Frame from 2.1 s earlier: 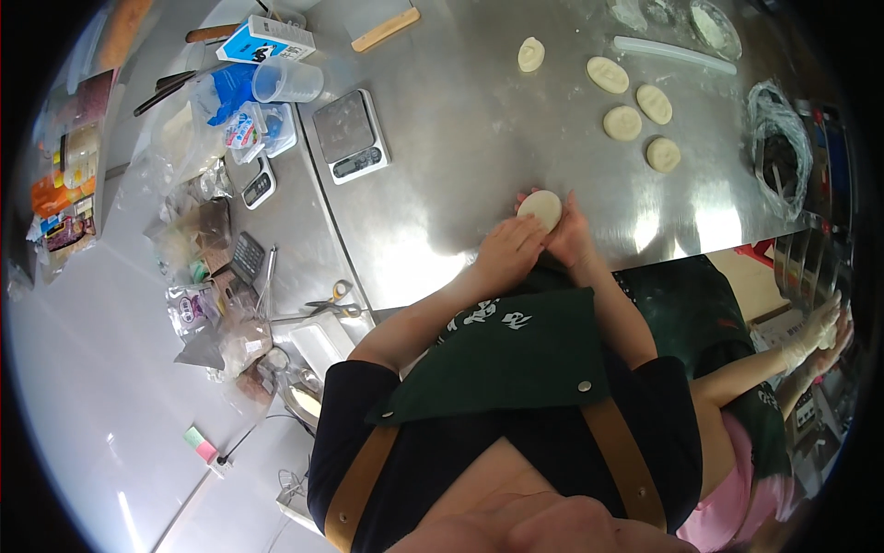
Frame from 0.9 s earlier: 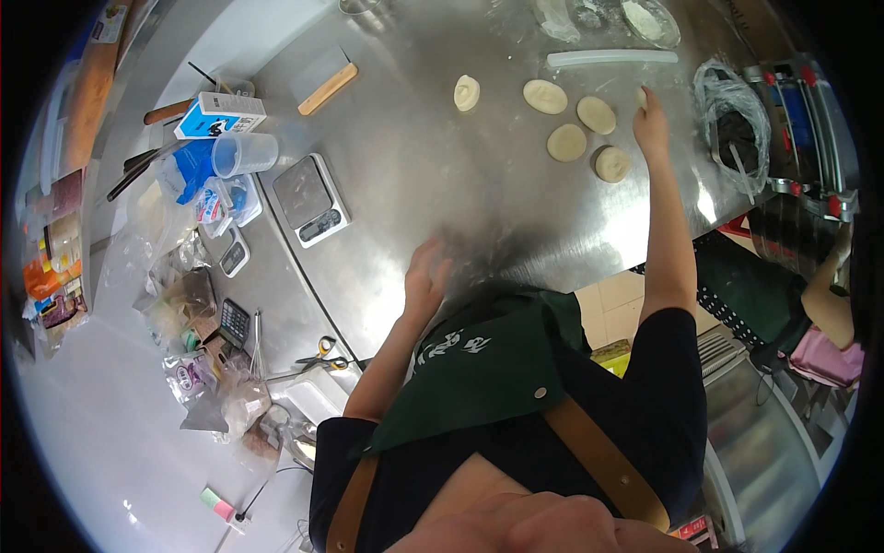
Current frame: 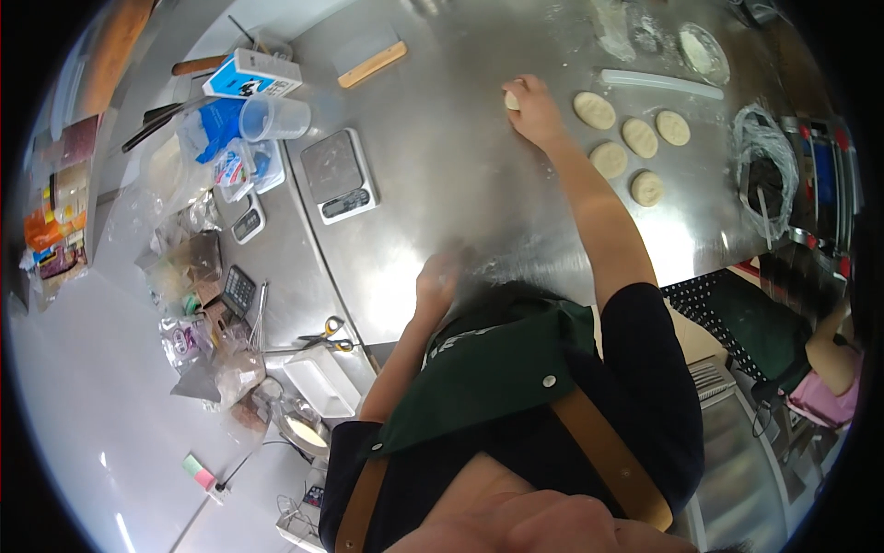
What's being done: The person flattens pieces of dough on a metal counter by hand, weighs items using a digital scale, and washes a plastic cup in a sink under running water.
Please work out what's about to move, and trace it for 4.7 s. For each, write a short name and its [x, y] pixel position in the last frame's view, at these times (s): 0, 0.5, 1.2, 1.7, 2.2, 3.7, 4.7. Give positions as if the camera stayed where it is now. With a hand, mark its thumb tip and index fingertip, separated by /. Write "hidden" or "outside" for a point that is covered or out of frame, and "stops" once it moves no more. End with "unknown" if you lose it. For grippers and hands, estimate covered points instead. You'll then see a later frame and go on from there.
flat oval dough piece: [514, 100] [518, 100] [490, 125] [508, 172] [536, 236] [519, 198] [516, 200]
left hand: [452, 267]/[450, 256] [462, 267]/[458, 254] [460, 268]/[454, 254] [450, 274]/[445, 259] [455, 270]/[452, 257] [512, 218]/[507, 180] [514, 230]/[512, 195]
right hand: [513, 110]/[504, 87] [518, 109]/[512, 85] [491, 136]/[485, 117] [512, 179]/[510, 161] [539, 245]/[535, 227] [525, 219]/[536, 181] [523, 224]/[520, 192]

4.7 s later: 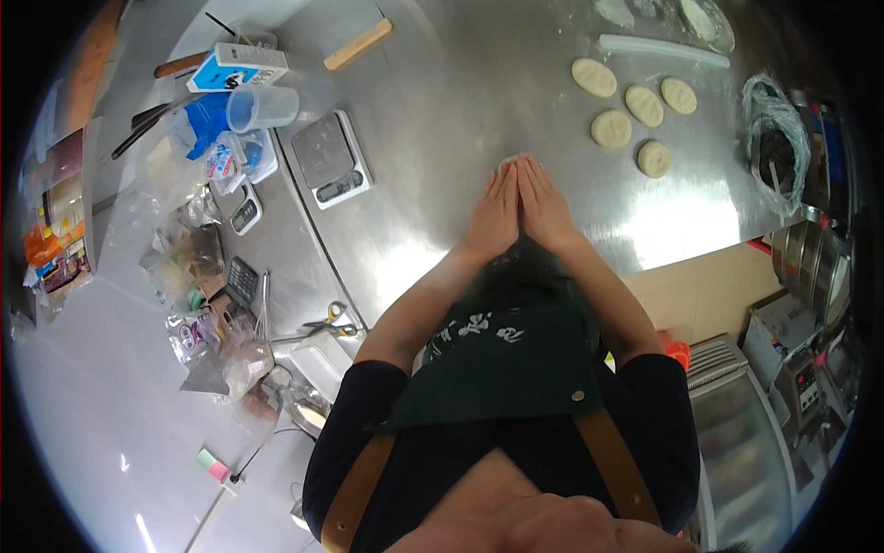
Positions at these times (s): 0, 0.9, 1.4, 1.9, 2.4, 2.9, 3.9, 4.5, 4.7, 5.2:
flat oval dough piece: [515, 173] [518, 170] [517, 170] [518, 169] [518, 181] [509, 198] [558, 95] stops
left hand: [516, 205]/[512, 168] [510, 209]/[510, 170] [470, 188]/[470, 153] [499, 158]/[498, 151] [508, 190]/[507, 179] [497, 193]/[492, 181] [439, 277]/[436, 267] [473, 314]/[471, 307] [464, 315]/[461, 307] [474, 304]/[473, 295]
right hand: [524, 198]/[520, 165] [519, 205]/[519, 170] [502, 207]/[507, 165] [531, 162]/[536, 145] [526, 191]/[525, 173] [506, 200]/[507, 187] [576, 100]/[580, 89] [525, 115]/[542, 79] [526, 112]/[547, 75] [501, 194]/[516, 159]

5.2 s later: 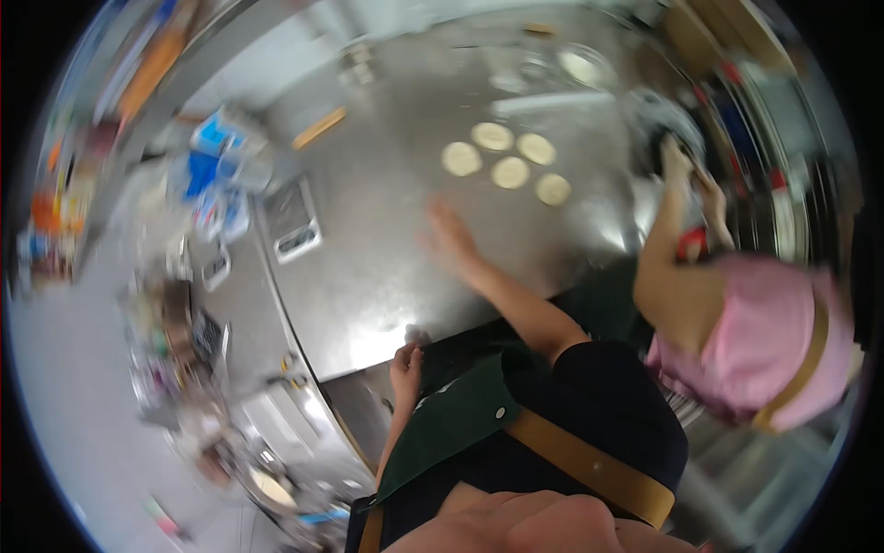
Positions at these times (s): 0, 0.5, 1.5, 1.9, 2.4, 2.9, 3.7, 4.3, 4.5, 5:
left hand: [414, 350]/[414, 345] [503, 358]/[501, 354] [682, 322]/[677, 318] [779, 320]/[778, 318] [787, 245]/[786, 243] [788, 210]/[785, 208] [785, 256]/[781, 256] [764, 342]/[761, 345] [763, 344]/[760, 347] [733, 386]/[729, 388]
right hand: [420, 239]/[428, 208] [563, 401]/[559, 403] [700, 376]/[697, 378] [724, 364]/[722, 366] [792, 272]/[790, 273] [775, 265]/[773, 269] [791, 217]/[785, 212] unknown

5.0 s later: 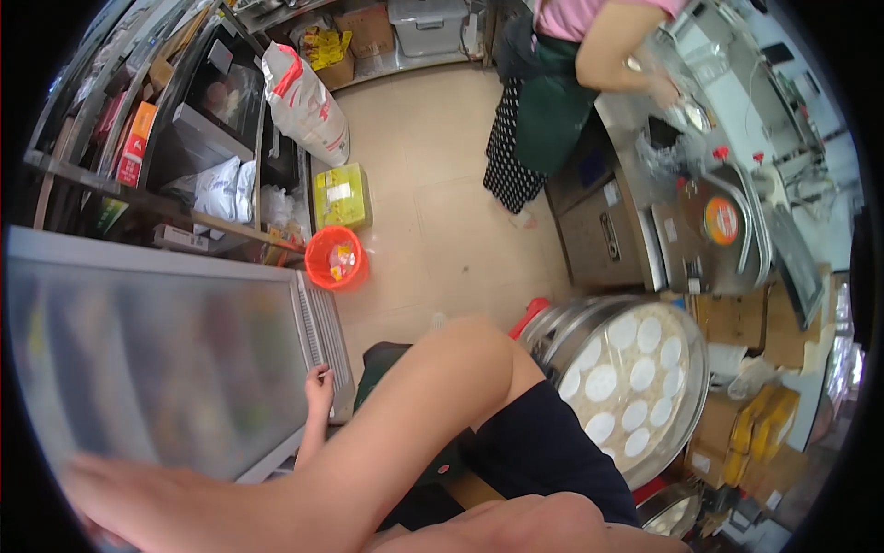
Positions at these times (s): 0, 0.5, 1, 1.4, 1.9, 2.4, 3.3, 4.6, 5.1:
left hand: [333, 379]/[330, 375] [310, 313]/[310, 321] [313, 104]/[312, 108] [319, 113]/[316, 121] [316, 82]/[316, 89] [323, 67]/[323, 72] [349, 61]/[350, 65] [383, 31]/[380, 36] [396, 17]/[393, 23]

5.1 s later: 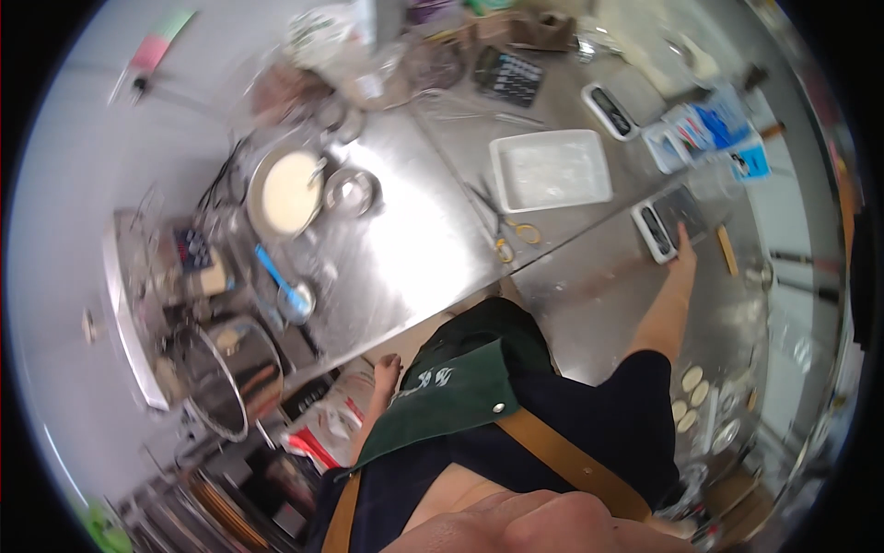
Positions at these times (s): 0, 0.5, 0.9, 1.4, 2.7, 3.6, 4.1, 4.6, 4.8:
white digital scale with steel platform: [668, 224] [569, 292] [383, 281] [375, 279] stops
left hand: [396, 358]/[395, 358] [401, 377]/[403, 377] [386, 410]/[388, 408] [415, 422]/[419, 423] [403, 403]/[406, 402] [410, 407]/[413, 406] [406, 408]/[409, 406] stops
right hand: [675, 220]/[669, 230] [596, 293]/[600, 280] [397, 264]/[409, 253] [424, 256]/[425, 249] [429, 311]/[413, 296] [441, 301]/[432, 289] [428, 297]/[421, 288] [424, 293]/[415, 284] [450, 266]/[449, 255]

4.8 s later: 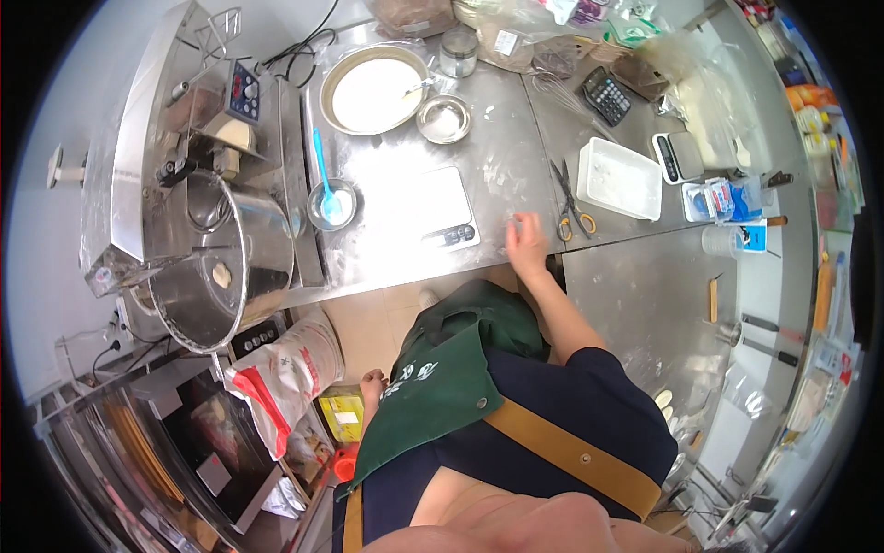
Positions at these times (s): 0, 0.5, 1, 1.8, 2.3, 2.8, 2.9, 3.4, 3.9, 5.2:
steel saucepan with whisk: hidden hidden hidden hidden hidden [203, 298] [203, 298] [208, 296] [293, 362] [438, 189]
left hand: [376, 367]/[378, 369] [375, 353]/[377, 354] [387, 364]/[388, 365] [368, 368]/[371, 370] [375, 331]/[377, 331] [354, 377]/[349, 378] [298, 371]/[282, 376] [240, 331]/[238, 333] [330, 405]/[326, 404] [366, 269]/[354, 264]
right hand: [510, 228]/[514, 218] [568, 229]/[572, 229] [521, 212]/[525, 207] [464, 248]/[465, 245] [477, 259]/[479, 257] [394, 304]/[394, 302] [363, 316]/[364, 312] [379, 329]/[381, 322] [431, 335]/[433, 329] [485, 286]/[486, 276]

